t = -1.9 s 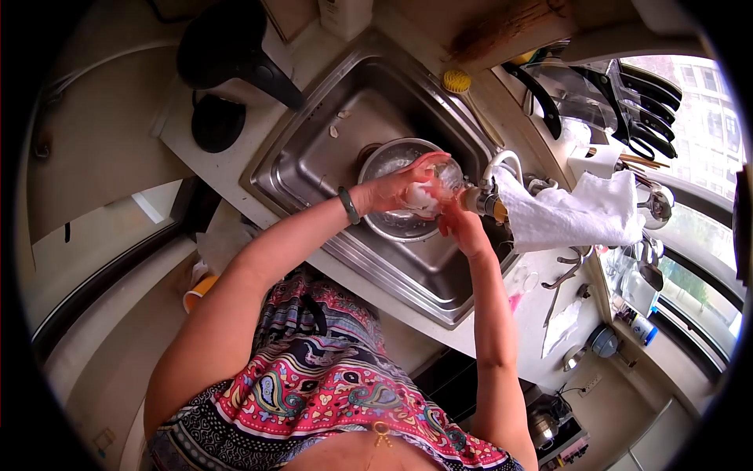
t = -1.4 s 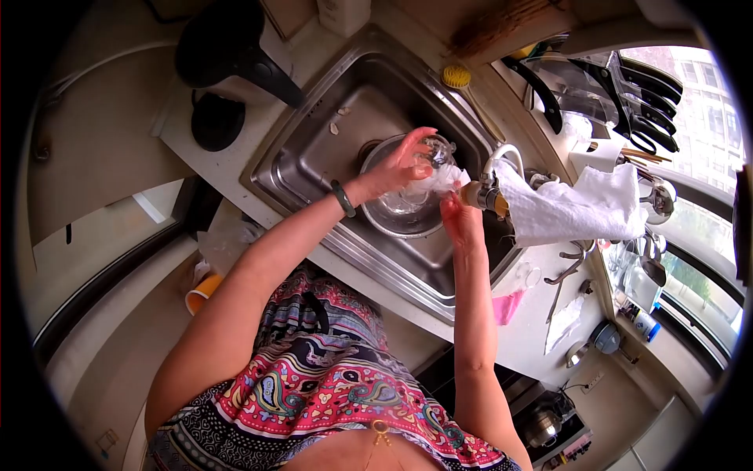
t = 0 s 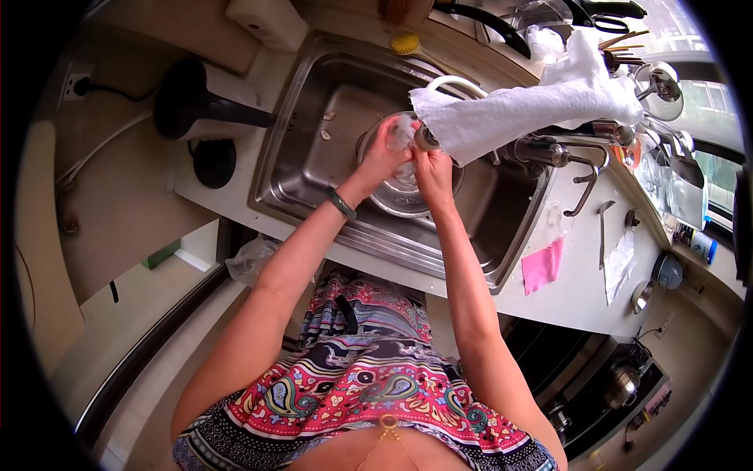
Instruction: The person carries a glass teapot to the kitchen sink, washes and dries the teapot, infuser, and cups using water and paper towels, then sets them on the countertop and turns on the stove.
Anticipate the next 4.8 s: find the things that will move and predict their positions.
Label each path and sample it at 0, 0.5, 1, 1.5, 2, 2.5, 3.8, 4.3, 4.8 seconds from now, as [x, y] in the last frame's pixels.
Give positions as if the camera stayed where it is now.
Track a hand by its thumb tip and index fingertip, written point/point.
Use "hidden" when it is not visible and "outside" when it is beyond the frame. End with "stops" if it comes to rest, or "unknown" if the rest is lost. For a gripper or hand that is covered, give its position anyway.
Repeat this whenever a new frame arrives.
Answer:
crumpled white paper towel: [404, 132] [410, 135] [417, 139] [406, 148] [414, 139] [396, 157] [419, 142] [414, 147] [427, 125]
left hand: [415, 153]/[401, 120] [397, 130]/[394, 113] [400, 130]/[406, 117] [409, 165]/[406, 106] [403, 139]/[409, 108] [397, 132]/[415, 119] [403, 154]/[403, 109] [387, 140]/[391, 111] [401, 148]/[399, 120]
right hand: [417, 147]/[418, 135] [446, 140]/[442, 136] [431, 144]/[437, 136] [429, 150]/[417, 144] [395, 174]/[399, 144] [404, 162]/[400, 156] [426, 147]/[427, 139] [430, 154]/[428, 147] [434, 119]/[428, 118]

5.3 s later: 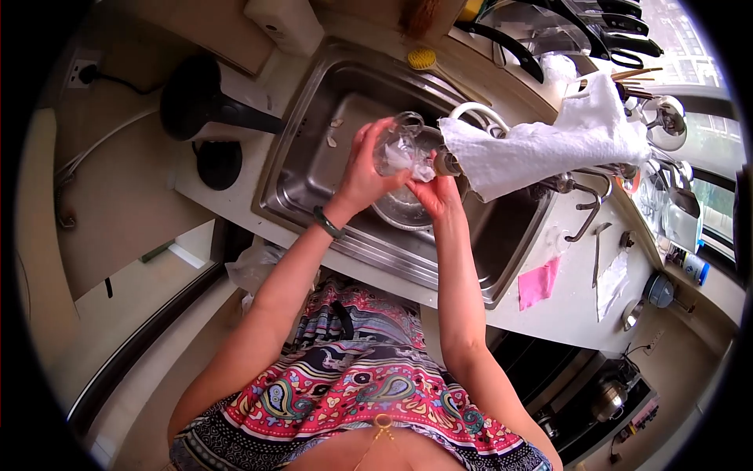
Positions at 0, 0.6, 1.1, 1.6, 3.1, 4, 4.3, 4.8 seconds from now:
clear glass teapot: [402, 150] [432, 170] [427, 176] [393, 181] [412, 227] [392, 207] [378, 202] [344, 192]
crumpled white paper towel: [411, 162] [468, 195] [507, 193] [468, 200] [591, 193] [590, 178] stops
small cylindrical glass infuser: hidden hidden [557, 243] [557, 243] [557, 243] [556, 233] [512, 242] [488, 188]
left hand: [407, 173]/[389, 121] [424, 136]/[436, 138] [440, 194]/[436, 151] [400, 203]/[390, 152] [415, 250]/[415, 198] [395, 228]/[390, 180] [387, 225]/[373, 176] [360, 215]/[337, 163]
right hand: [436, 151]/[420, 148] [485, 162]/[469, 176] [525, 181]/[511, 178] [467, 198]/[459, 200] [615, 180]/[611, 183] [543, 232]/[562, 221] [501, 245]/[515, 230] [478, 191]/[498, 177]

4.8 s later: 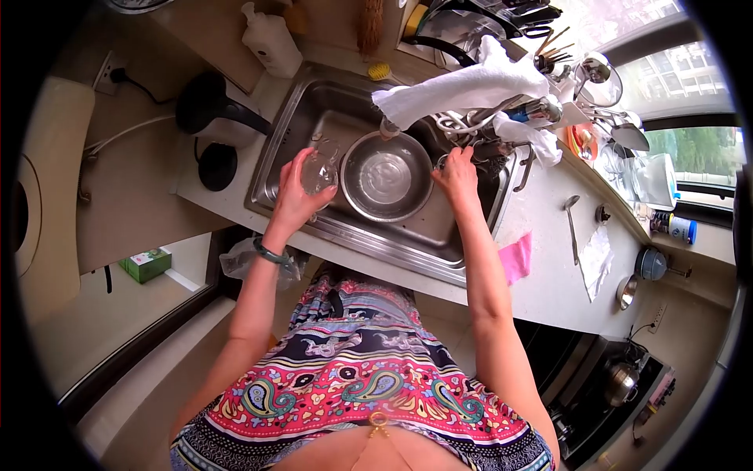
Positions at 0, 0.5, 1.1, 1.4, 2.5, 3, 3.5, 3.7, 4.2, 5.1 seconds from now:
clear glass teapot: [318, 172] [309, 166] [309, 166] [317, 166] [346, 176] [359, 168] [360, 173] [392, 197] [402, 206] [388, 216]
small cylindrical glass infuser: [444, 165] [381, 142] [376, 142] [414, 156] [461, 194] [515, 233] [454, 194] [459, 208] [429, 213] [402, 212]
left hand: [332, 191]/[311, 149] [319, 186]/[297, 145] [318, 186]/[299, 145] [328, 184]/[309, 146] [321, 184]/[343, 142] [354, 181]/[356, 140] [372, 194]/[350, 154] [372, 188]/[388, 184] [381, 192]/[420, 196] [371, 185]/[407, 214]
right hand: [438, 172]/[454, 158] [401, 134]/[391, 132] [394, 130]/[386, 136] [427, 137]/[417, 155] [487, 179]/[455, 174] [534, 213]/[502, 189] [442, 197]/[456, 184] [445, 209]/[459, 194] [411, 227]/[440, 194] [403, 229]/[405, 173]

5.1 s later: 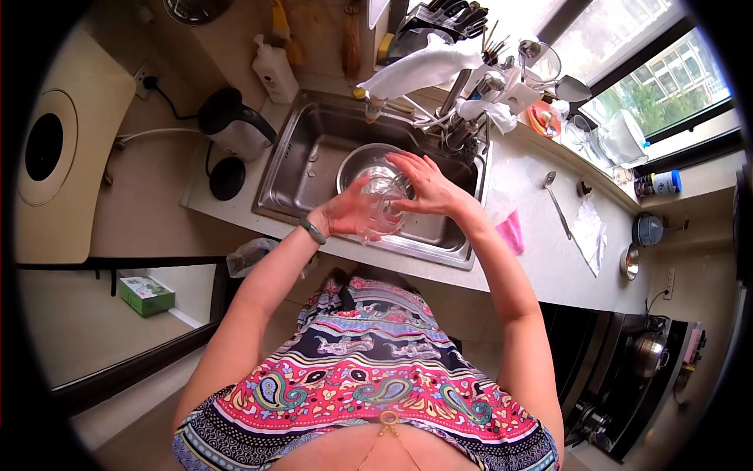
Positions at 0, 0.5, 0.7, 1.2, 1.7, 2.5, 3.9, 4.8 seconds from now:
clear glass teapot: [382, 203] [403, 181] [436, 153] [475, 105] [522, 236] [583, 226] [597, 219] [597, 219]
small cylindrical glass infuser: [394, 192] [416, 178] [449, 154] [496, 112] [524, 237] [584, 224] [606, 216] hidden
pink cloth: [509, 233] [509, 233] [509, 233] [509, 233] [509, 233] [509, 233] [489, 229] [495, 209]
left hand: [364, 171]/[399, 196] [379, 140]/[412, 172] [382, 156]/[398, 164] [385, 146]/[393, 137] [376, 217]/[380, 212] [512, 219]/[506, 217] [506, 258]/[508, 234] [429, 295]/[420, 277]
right hand: [397, 206]/[392, 156] [429, 174]/[424, 147] [468, 149]/[473, 125] [512, 103]/[523, 82] [533, 245]/[534, 235] [589, 227]/[588, 231] [619, 211]/[620, 211] [434, 212]/[429, 210]

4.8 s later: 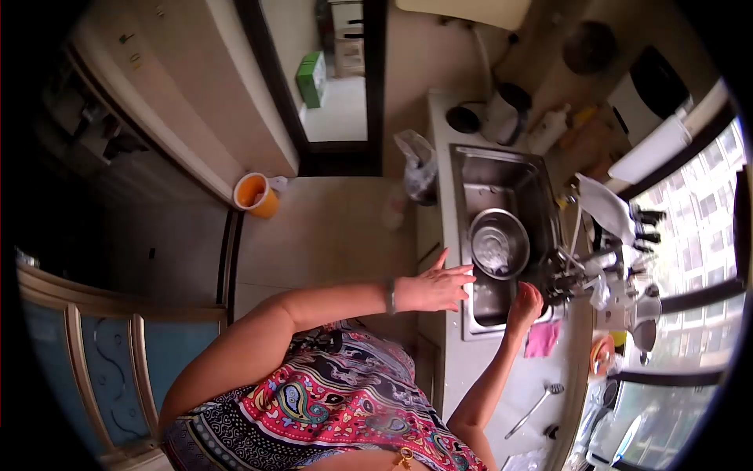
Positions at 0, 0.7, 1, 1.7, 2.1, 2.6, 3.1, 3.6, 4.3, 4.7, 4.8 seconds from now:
left hand: [452, 310]/[466, 294] [159, 225]/[157, 217] [102, 235]/[98, 232] unknown
right hand: [520, 286]/[516, 283] [191, 181]/[191, 181] [97, 225]/[96, 225] [29, 212]/[31, 209] unknown

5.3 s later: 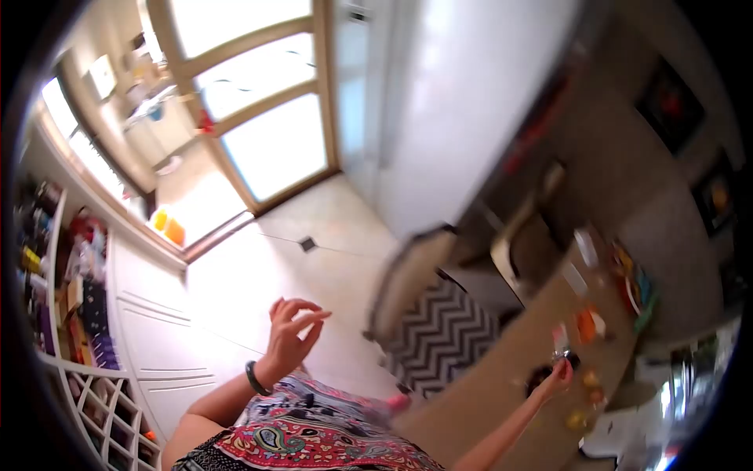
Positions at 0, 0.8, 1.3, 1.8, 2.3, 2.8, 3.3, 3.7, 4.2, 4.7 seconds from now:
small glass teapot lid: [562, 358] [155, 126] [174, 91] [225, 53] [232, 42] [256, 28] stops
wide clear glass cup: hidden hidden hidden hidden [222, 33] [222, 33] [222, 33] [222, 33] [220, 28] [172, 63]
left hand: [316, 322]/[325, 314] [119, 163]/[120, 157] [130, 122]/[132, 119] [170, 65]/[171, 63] [183, 58]/[184, 58] [212, 33]/[213, 33] [221, 32]/[222, 32] [223, 32]/[222, 35] [217, 31]/[219, 31] [170, 64]/[173, 66]
right hand: [561, 360]/[563, 359] [154, 121]/[154, 120] [174, 86]/[175, 86] [223, 49]/[225, 48] [231, 37]/[233, 36] [253, 26]/[254, 25] [252, 29]/[253, 27] [252, 25]/[253, 24] [234, 22]/[234, 23] [178, 61]/[177, 60]

